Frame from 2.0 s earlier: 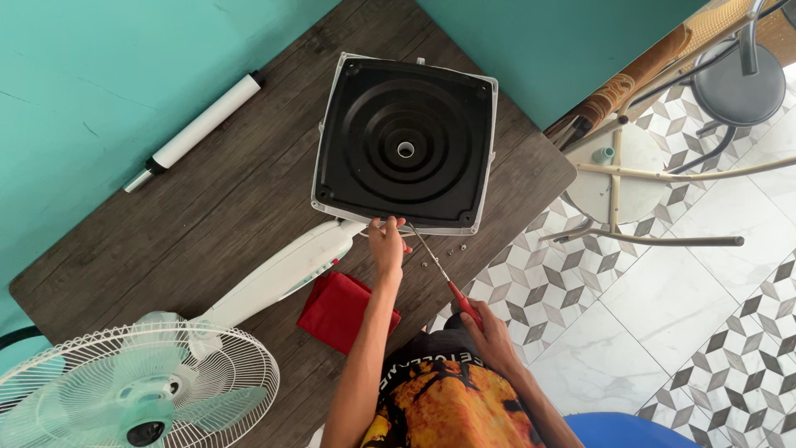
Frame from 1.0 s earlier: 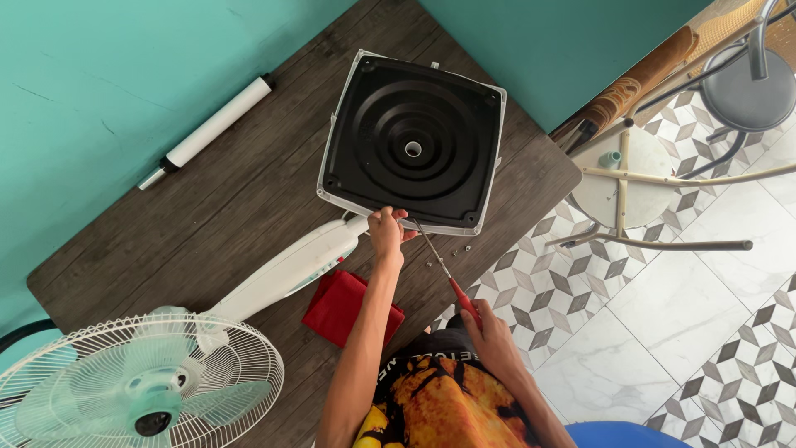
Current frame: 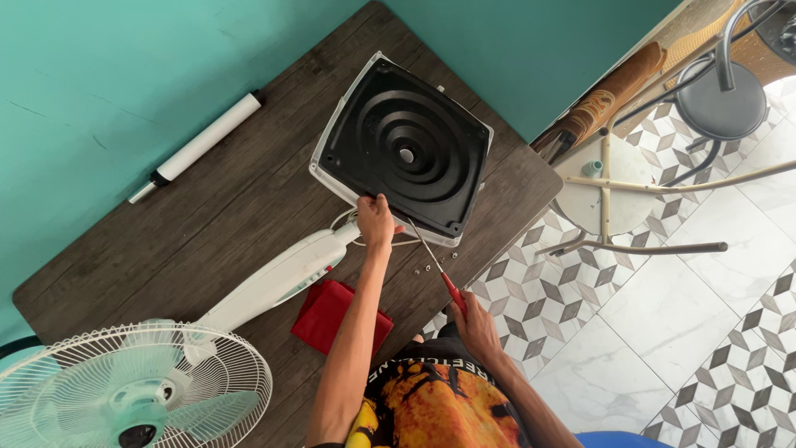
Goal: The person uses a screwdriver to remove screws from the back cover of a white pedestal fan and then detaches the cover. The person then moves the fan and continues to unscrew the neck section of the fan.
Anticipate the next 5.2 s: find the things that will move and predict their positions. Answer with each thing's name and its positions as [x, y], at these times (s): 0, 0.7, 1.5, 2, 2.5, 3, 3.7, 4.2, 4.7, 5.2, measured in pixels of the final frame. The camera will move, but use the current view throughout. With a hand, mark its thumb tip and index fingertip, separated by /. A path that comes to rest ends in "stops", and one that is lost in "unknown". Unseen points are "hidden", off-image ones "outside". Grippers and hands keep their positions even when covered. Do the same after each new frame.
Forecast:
black square base plate: [404, 148] [407, 146] [400, 149] [396, 141] [398, 147] [418, 143] [428, 147] [430, 149] [434, 130] [434, 126]
white square base cover: [402, 152] [402, 152] [402, 152] [402, 152] [402, 152] [402, 152] [402, 152] [402, 152] [402, 152] [413, 177]
red-handled screwdriver: [443, 274] [451, 274] [450, 273] [513, 252] [489, 204] [507, 189] [506, 201] stops
left hand: [382, 196]/[381, 203] [383, 191]/[381, 196] [389, 193]/[373, 195] [378, 180]/[367, 184] [378, 195]/[366, 196] [403, 185]/[386, 192] [412, 179]/[395, 184] [417, 163]/[398, 169] [426, 145]/[407, 152] [437, 191]/[381, 197]
right hand: [453, 305]/[461, 295] [450, 301]/[451, 306] [449, 300]/[458, 303] [510, 287]/[507, 293] [466, 234]/[483, 235] [504, 173]/[500, 192] [495, 177]/[488, 174] [495, 177]/[494, 192] [452, 185]/[442, 152] [461, 170]/[443, 140]

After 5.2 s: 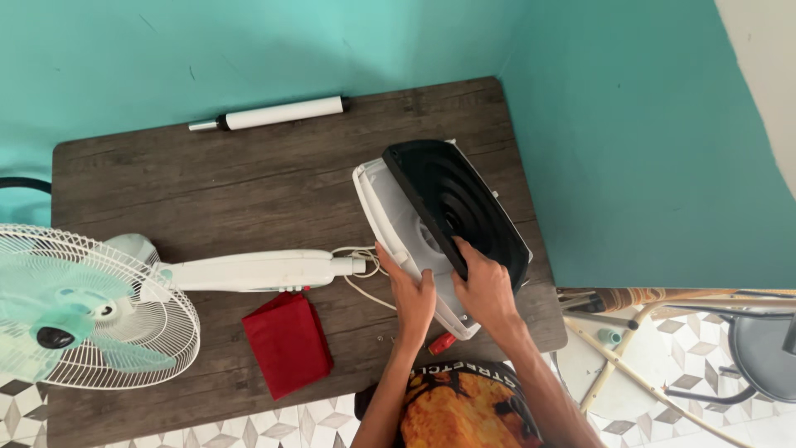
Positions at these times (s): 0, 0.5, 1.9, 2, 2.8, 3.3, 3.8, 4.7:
black square base plate: [458, 214] [463, 198] [502, 164] [525, 157] [560, 166] [557, 153] [537, 148] [559, 149]
white square base cover: [414, 243] [422, 228] [450, 199] [437, 195] [357, 230] [366, 221] stops
left hand: [426, 269]/[376, 242] [429, 258]/[382, 221] [437, 209]/[400, 185] [402, 195]/[370, 170] [284, 233]/[268, 217] [427, 224]/[426, 199] [530, 197]/[515, 151] [525, 192]/[513, 176]
right hand: [456, 267]/[458, 231] [470, 262]/[470, 220] [518, 218]/[526, 175] [540, 211]/[543, 171] [592, 207]/[590, 169] [587, 185]/[586, 150] [555, 189]/[576, 142] [580, 213]/[578, 197]

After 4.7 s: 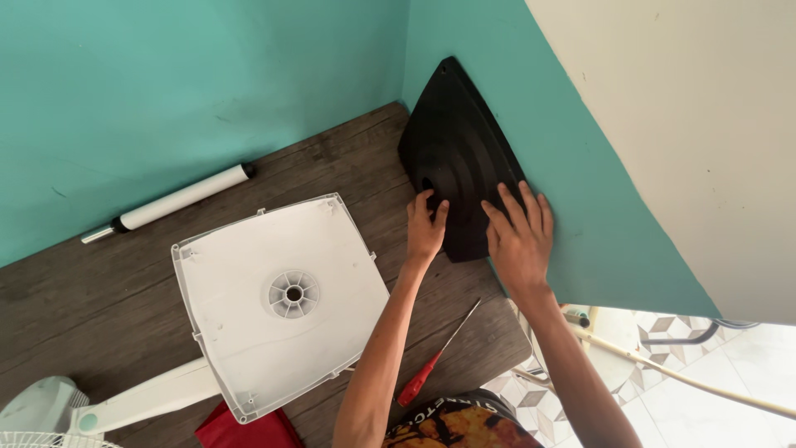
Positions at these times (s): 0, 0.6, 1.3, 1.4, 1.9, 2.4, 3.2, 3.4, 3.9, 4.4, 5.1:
black square base plate: [458, 162] [504, 174] stops
white square base cover: [286, 301] [286, 301] [285, 300] [290, 297] [321, 241] [343, 162] [407, 135] [413, 129] [418, 122] [414, 174] [414, 174]
red-handled screwdriver: [438, 355] [438, 355] [438, 355] [438, 355] [438, 355] [438, 355] [438, 355] [438, 355] [438, 355] [438, 355] [403, 349]
left hand: [445, 203]/[431, 189] [392, 257]/[378, 241] [258, 359]/[235, 357] [263, 361]/[243, 354] [326, 288]/[291, 273] [406, 202]/[378, 172] [471, 209]/[455, 163] [461, 215]/[435, 173] [462, 222]/[435, 182] [391, 281]/[378, 260] [303, 372]/[305, 358]
right hand: [494, 218]/[488, 204] [440, 273]/[439, 257] [364, 353]/[354, 337] [365, 349]/[359, 335] [386, 318]/[390, 299] [390, 276]/[398, 249] [414, 259]/[420, 239] [421, 251]/[428, 233] [426, 253]/[435, 235] [429, 301]/[451, 297] [428, 319]/[441, 319]

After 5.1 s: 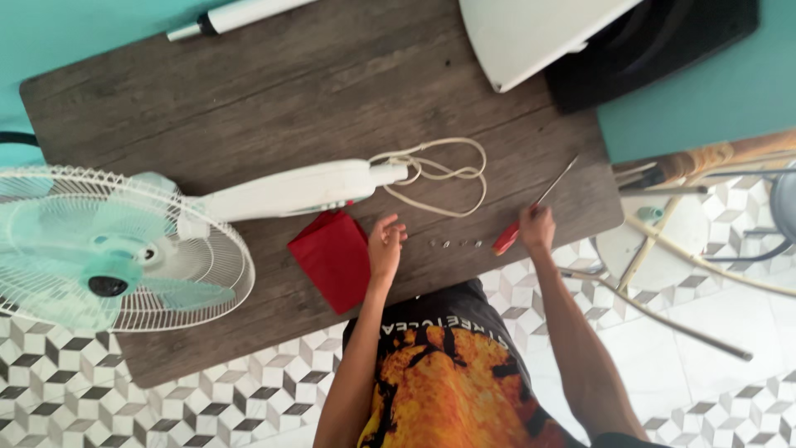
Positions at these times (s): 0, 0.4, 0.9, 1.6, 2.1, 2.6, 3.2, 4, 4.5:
red-handled screwdriver: [532, 209] [463, 240] [370, 270] [592, 242] [678, 199] [673, 188] [499, 215] [281, 222] [278, 220]
folded red cloth: [333, 259] [333, 259] [351, 268] [489, 243] [563, 205] [572, 202] [564, 197] stops
white pedestal fan: [162, 236] [162, 236] [162, 236] [162, 236] [162, 236] [162, 236] [162, 236] [198, 249] [198, 241]
left hand: [395, 229]/[395, 218] [345, 256]/[323, 243] [334, 269]/[340, 265] [469, 230]/[472, 223] [537, 211]/[509, 193] [517, 201]/[506, 192] [334, 268]/[326, 258] [218, 218]/[171, 219] [203, 227]/[175, 214]
right hand: [525, 201]/[536, 205] [483, 235]/[477, 233] [379, 273]/[401, 268] [514, 246]/[540, 245] [585, 216]/[614, 207] [595, 210]/[620, 198] [475, 216]/[485, 202] [358, 221]/[360, 166] [366, 223]/[362, 178]

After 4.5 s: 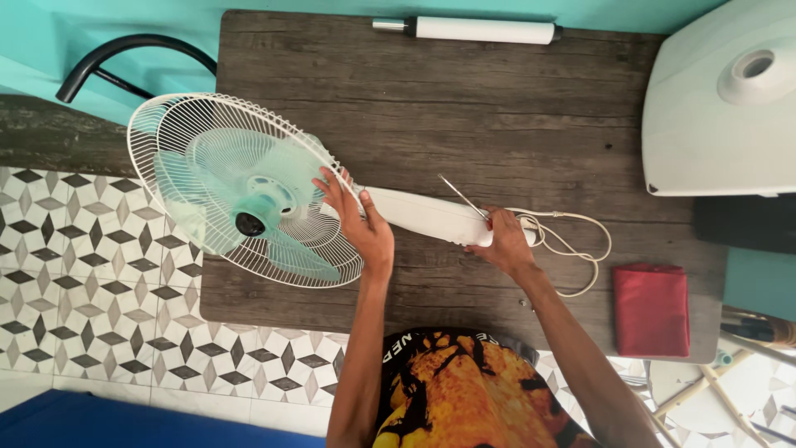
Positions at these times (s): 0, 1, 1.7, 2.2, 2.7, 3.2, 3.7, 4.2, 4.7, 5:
red-handled screwdriver: [485, 217] [584, 254] [543, 253] [536, 252] [534, 252] [538, 258] [607, 288] [671, 371] [632, 366] [628, 362]
white pedestal fan: [301, 199] [394, 146] [345, 207] [361, 211] [362, 209] [367, 201] [366, 193] stops
left hand: [363, 191]/[343, 169] [420, 225]/[410, 208] [362, 306]/[323, 298] [373, 296]/[351, 286] [438, 260]/[438, 257] [481, 221]/[453, 227] [466, 242]/[452, 227] [454, 246]/[463, 232] stops
right hand: [468, 250]/[484, 209] [553, 254]/[585, 251] [523, 258]/[548, 253] [524, 253]/[540, 248] [521, 259]/[537, 249] [521, 267]/[545, 259] [604, 300]/[613, 292] [661, 343]/[649, 338] [626, 350]/[616, 349] [622, 344]/[614, 341]

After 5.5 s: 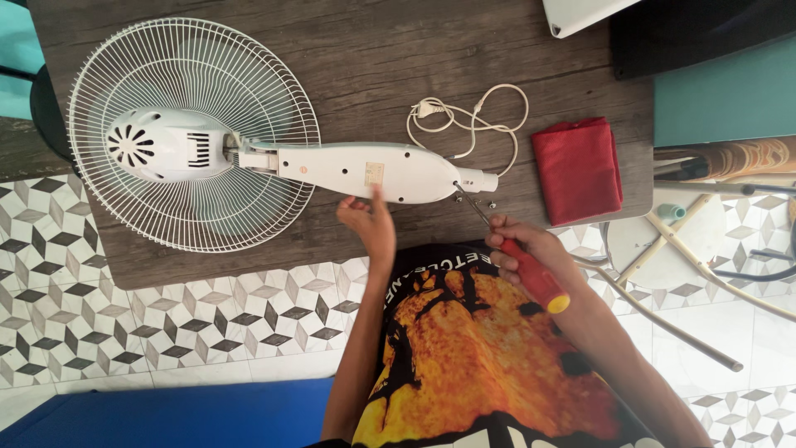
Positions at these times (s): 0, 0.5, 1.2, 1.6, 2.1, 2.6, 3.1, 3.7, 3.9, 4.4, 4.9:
red-handled screwdriver: [510, 246] [515, 245] [513, 223] [521, 208] [517, 203] [524, 203] [522, 203] [517, 192] [518, 192] [518, 190] [517, 184]
left hand: [377, 186]/[354, 192] [465, 200]/[474, 186] [462, 195]/[467, 188] [437, 204]/[456, 156] [439, 202]/[454, 158] [438, 203]/[451, 156] [439, 202]/[450, 155] [439, 203]/[450, 157] [438, 201]/[452, 156] [440, 199]/[451, 148] [424, 204]/[411, 138]
right hand: [500, 234]/[496, 226] [501, 217]/[495, 213] [502, 243]/[545, 222] [521, 232]/[559, 201] [524, 225]/[540, 198] [531, 223]/[559, 195] [524, 220]/[558, 201] [517, 202]/[543, 175] [510, 199]/[545, 178] [515, 199]/[542, 179] [507, 201]/[547, 172]

